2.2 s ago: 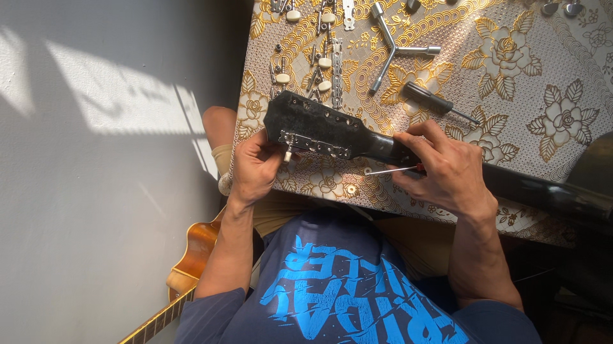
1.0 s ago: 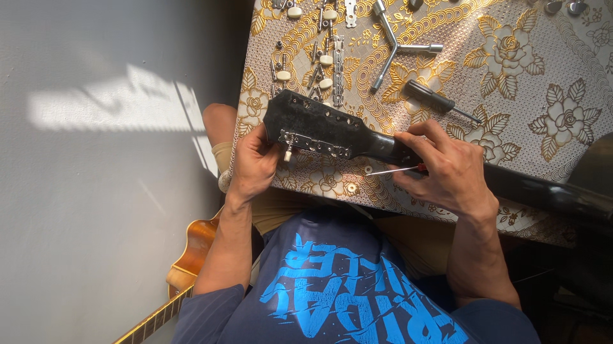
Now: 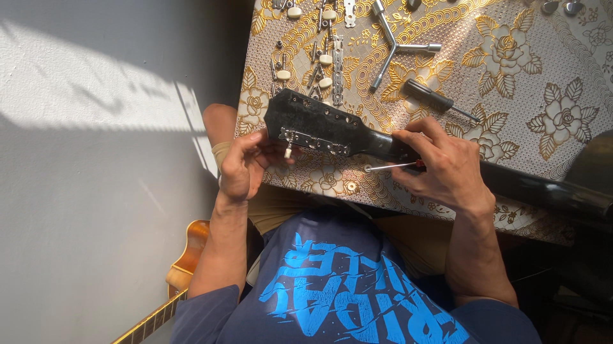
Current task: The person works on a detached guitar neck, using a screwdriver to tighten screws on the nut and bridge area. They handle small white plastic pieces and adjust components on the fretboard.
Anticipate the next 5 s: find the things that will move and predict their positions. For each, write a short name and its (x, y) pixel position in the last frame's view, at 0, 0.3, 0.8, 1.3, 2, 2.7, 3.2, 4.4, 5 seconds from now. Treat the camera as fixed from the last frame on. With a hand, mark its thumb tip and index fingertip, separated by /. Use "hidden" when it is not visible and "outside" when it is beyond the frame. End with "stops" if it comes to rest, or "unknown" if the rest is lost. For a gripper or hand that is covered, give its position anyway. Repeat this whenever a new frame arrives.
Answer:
small screwdriver with red and clear handle: (413, 163) (409, 161) (320, 52) (282, 35) (375, 83) (437, 113) (328, 131) (310, 151) (300, 156)
small metal tuner gear: (279, 44) (279, 44) (279, 44) hidden hidden hidden hidden (293, 133) (292, 133)
left hand: (254, 132)/(286, 137) (279, 129)/(286, 143) (281, 132)/(259, 158) (281, 134)/(281, 156) (280, 132)/(279, 154) (274, 129)/(277, 154) (279, 129)/(282, 154) (282, 130)/(281, 153) (284, 130)/(281, 152)
right hand: (388, 168)/(394, 138) (388, 166)/(390, 136) (309, 52)/(315, 53) (275, 43)/(284, 38) (370, 83)/(372, 84) (410, 103)/(412, 105) (315, 130)/(312, 132) (303, 140)/(298, 140) (299, 144)/(292, 139)

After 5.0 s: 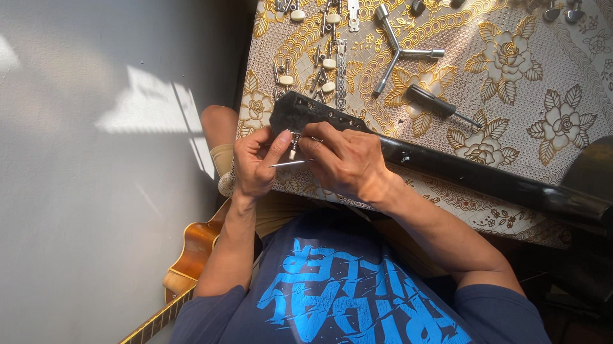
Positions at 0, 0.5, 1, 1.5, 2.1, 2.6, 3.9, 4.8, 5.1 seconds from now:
small screwdriver with red and clear handle: (306, 161) (319, 150) (319, 145) (320, 134) (321, 137) (321, 148) (325, 148) (312, 152) (320, 149)
right hand: (306, 150)/(298, 145) (314, 140)/(306, 142) (308, 142)/(308, 140) (304, 145)/(308, 138) (309, 144)/(308, 140) (311, 145)/(307, 144) (308, 145)/(303, 124) (315, 148)/(304, 148) (311, 144)/(307, 147)

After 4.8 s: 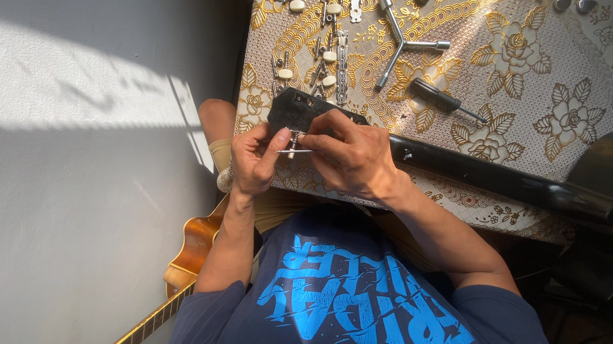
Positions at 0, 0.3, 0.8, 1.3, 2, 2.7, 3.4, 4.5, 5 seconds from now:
small screwdriver with red and clear handle: (310, 151) (319, 147) (462, 127) (458, 128) (451, 128) stops
black-handled screwdriver: (441, 98) (441, 98) (441, 98) (441, 98) (441, 98) (441, 98) (441, 98) (429, 115) (363, 132)
tiny dark screw: (404, 116) (404, 116) (404, 116) (405, 117) (346, 131) (298, 139) (299, 137) hidden hidden
left hand: (285, 133)/(284, 152) (285, 133)/(285, 152) (280, 132)/(281, 152) (276, 131)/(275, 154) (285, 132)/(287, 151) (286, 133)/(284, 153) (284, 133)/(282, 154) (285, 134)/(277, 157) (284, 133)/(273, 158)
right hand: (314, 146)/(303, 146) (310, 142)/(306, 144) (443, 118)/(441, 111) (407, 115)/(409, 119) (344, 137)/(350, 136) (302, 137)/(301, 139) (302, 138)/(304, 137) (451, 116)/(476, 97) (386, 136)/(403, 122)

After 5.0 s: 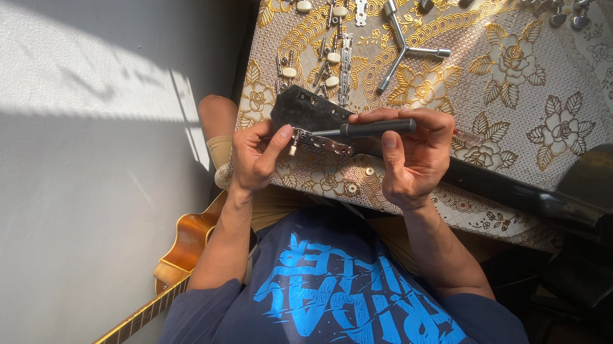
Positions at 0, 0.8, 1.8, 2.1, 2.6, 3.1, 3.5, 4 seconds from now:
black-handled screwdriver: (369, 129) (364, 132) (363, 136) (355, 137) (338, 148) (324, 147) stops
right hand: (391, 135)/(409, 121) (384, 138)/(402, 125) (382, 144)/(398, 129) (373, 148)/(391, 128) (323, 170)/(298, 154) (319, 170)/(319, 152) (313, 165)/(316, 145) (318, 167)/(327, 156)

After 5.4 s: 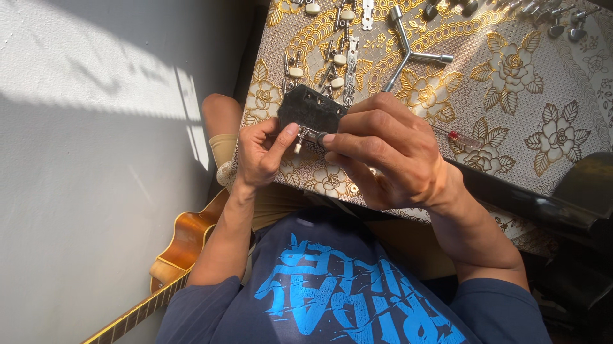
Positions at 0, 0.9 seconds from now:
black-handled screwdriver: (328, 140) (312, 135)
right hand: (331, 152)/(328, 139) (305, 138)/(311, 124)

